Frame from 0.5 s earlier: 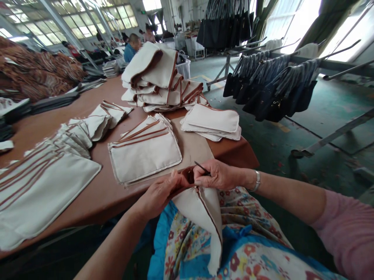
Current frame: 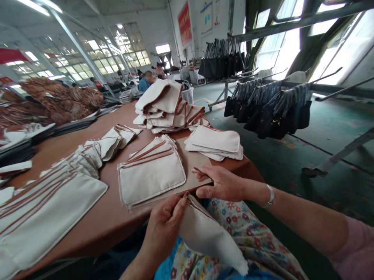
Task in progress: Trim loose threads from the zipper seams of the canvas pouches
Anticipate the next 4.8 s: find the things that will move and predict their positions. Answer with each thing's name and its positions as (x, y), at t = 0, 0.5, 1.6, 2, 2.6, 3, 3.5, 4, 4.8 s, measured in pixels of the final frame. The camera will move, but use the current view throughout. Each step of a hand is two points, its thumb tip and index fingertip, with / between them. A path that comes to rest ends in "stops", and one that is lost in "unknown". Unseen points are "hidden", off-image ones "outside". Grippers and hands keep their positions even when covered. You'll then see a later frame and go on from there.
red-handled thread snips: (202, 173) (235, 116) (165, 156) (171, 162) (195, 186) (201, 190) (208, 192) (206, 182) (207, 181)
cream canvas pouch with brown trim: (207, 233) (211, 133) (214, 137) stops
cream canvas pouch with brown trim: (153, 178) (153, 178) (141, 201) (151, 214) (187, 265) (196, 253) (196, 241) (200, 238) (204, 238)
left hand: (191, 200)/(192, 210) (155, 157)/(149, 149) (159, 215)/(158, 222) unknown
right hand: (197, 200)/(194, 184) (224, 120)/(226, 120) (166, 159)/(165, 159) (162, 163)/(163, 162) (186, 213)/(175, 203) (195, 206)/(197, 207) (193, 191)/(195, 196) (194, 193)/(194, 193) (197, 196)/(195, 197)

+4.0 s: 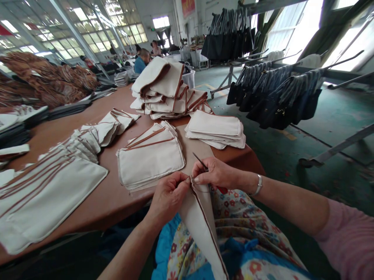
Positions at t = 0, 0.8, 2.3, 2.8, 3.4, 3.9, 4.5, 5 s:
red-handled thread snips: (207, 170) (209, 169) (211, 164) (218, 154) (203, 176) (204, 172) (209, 179) (204, 175)
cream canvas pouch with brown trim: (202, 224) (205, 225) (210, 231) (211, 217) (192, 228) (200, 231) (205, 230) (207, 229)
left hand: (190, 181)/(190, 188) (192, 179)/(193, 190) (191, 198)/(193, 201) (175, 219)/(179, 211) (179, 205)/(175, 204) (196, 198)/(194, 197) (197, 193)/(195, 197) (198, 192)/(193, 198)
right hand: (195, 180)/(195, 180) (198, 183)/(196, 184) (202, 174)/(201, 181) (215, 179)/(216, 177) (193, 197)/(195, 195) (197, 193)/(195, 188) (196, 184)/(199, 187) (200, 190)/(199, 189)

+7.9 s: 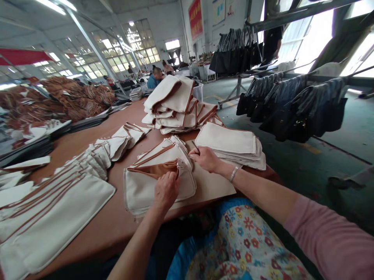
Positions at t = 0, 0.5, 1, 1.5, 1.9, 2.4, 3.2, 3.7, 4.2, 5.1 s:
red-handled thread snips: (197, 149) (179, 166) (178, 170) (237, 219) (225, 245) (234, 256) (232, 216) (229, 229) (223, 220) (226, 222)
cream canvas pouch with brown trim: (159, 188) (138, 233) hidden hidden hidden outside outside outside outside outside
left hand: (178, 179)/(176, 181) (139, 220)/(141, 215) (130, 276)/(142, 265) (214, 247)/(209, 257) (219, 244)/(215, 261) (222, 267)/(218, 255) outside (219, 266)/(214, 276) (216, 249)/(210, 255) (220, 250)/(216, 257)
right hand: (192, 156)/(191, 157) (182, 173)/(177, 169) (169, 184)/(168, 177) (224, 247)/(220, 231) (226, 247)/(221, 246) (232, 263)/(221, 254) (228, 214)/(228, 215) (220, 261)/(218, 257) (215, 238)/(218, 240) (218, 245)/(217, 248)

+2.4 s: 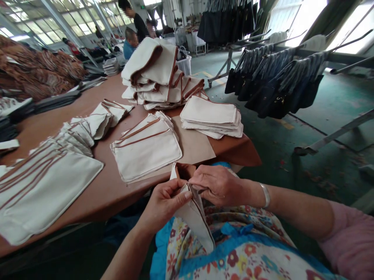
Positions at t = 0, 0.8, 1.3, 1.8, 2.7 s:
red-handled thread snips: (200, 187) (202, 163) (199, 173) (196, 169) (199, 170)
cream canvas pouch with brown trim: (195, 212) (196, 216) (189, 218) (183, 209) (182, 209)
left hand: (192, 195)/(191, 192) (203, 217)/(199, 219) (189, 195)/(187, 203) (188, 187)/(185, 193) (192, 188)/(190, 195)
right hand: (198, 192)/(191, 188) (198, 161)/(199, 164) (190, 192)/(189, 191) (189, 181)/(191, 182) (191, 185)/(190, 188)

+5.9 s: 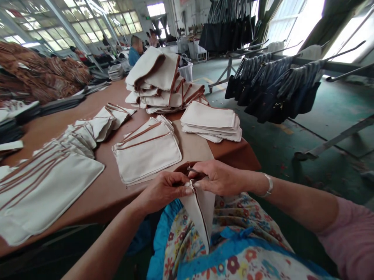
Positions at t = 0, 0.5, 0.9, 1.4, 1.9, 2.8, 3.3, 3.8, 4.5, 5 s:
red-handled thread snips: (199, 173) (202, 170) (204, 172) (212, 177) (211, 172) (212, 188) (212, 171) (212, 170) (212, 168) (204, 158)
cream canvas pouch with brown trim: (199, 209) (200, 208) (201, 209) (202, 207) (202, 209) (204, 211) (204, 207) (201, 206) (205, 206) (202, 202)
left hand: (193, 192)/(193, 193) (195, 190)/(193, 195) (195, 188)/(193, 195) (197, 186)/(194, 194) (200, 185)/(197, 193) (201, 192)/(196, 203) (196, 188)/(192, 198) (192, 180)/(197, 192) (196, 193)/(193, 195) (190, 179)/(185, 186)
right hand: (197, 184)/(192, 181) (198, 182)/(200, 183) (196, 189)/(199, 184) (199, 184)/(199, 183) (200, 184)/(199, 183) (208, 196)/(205, 196) (204, 184)/(206, 187) (206, 193)/(205, 190) (208, 191)/(208, 189) (197, 189)/(193, 171)

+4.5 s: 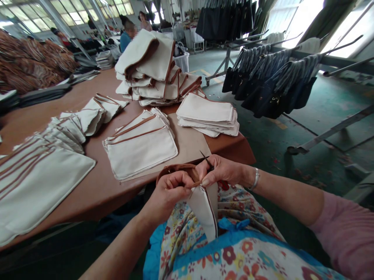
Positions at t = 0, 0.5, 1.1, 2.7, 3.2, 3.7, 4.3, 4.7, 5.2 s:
red-handled thread snips: (209, 163) (201, 153) (240, 76) (163, 146) (192, 160) (191, 160) (190, 175) (190, 178) (188, 159)
cream canvas pouch with brown trim: (202, 203) (199, 200) (200, 95) (206, 109) stops
cream canvas pouch with brown trim: (142, 152) (142, 152) (142, 152) (143, 222) (173, 216) (178, 213) (178, 205) (181, 209) (183, 207)
left hand: (193, 190)/(190, 191) (186, 175)/(181, 183) (147, 136)/(145, 129) (142, 197)/(141, 196) (179, 186)/(175, 184) (179, 180)/(178, 185) (173, 173)/(175, 181) (180, 179)/(177, 184) (180, 181)/(177, 184)
right hand: (205, 188)/(205, 186) (194, 186)/(190, 167) (226, 88)/(230, 86) (147, 150)/(141, 150) (181, 179)/(183, 178) (177, 183)/(182, 177) (185, 177)/(180, 181) (189, 185)/(184, 183) (180, 177)/(186, 181)

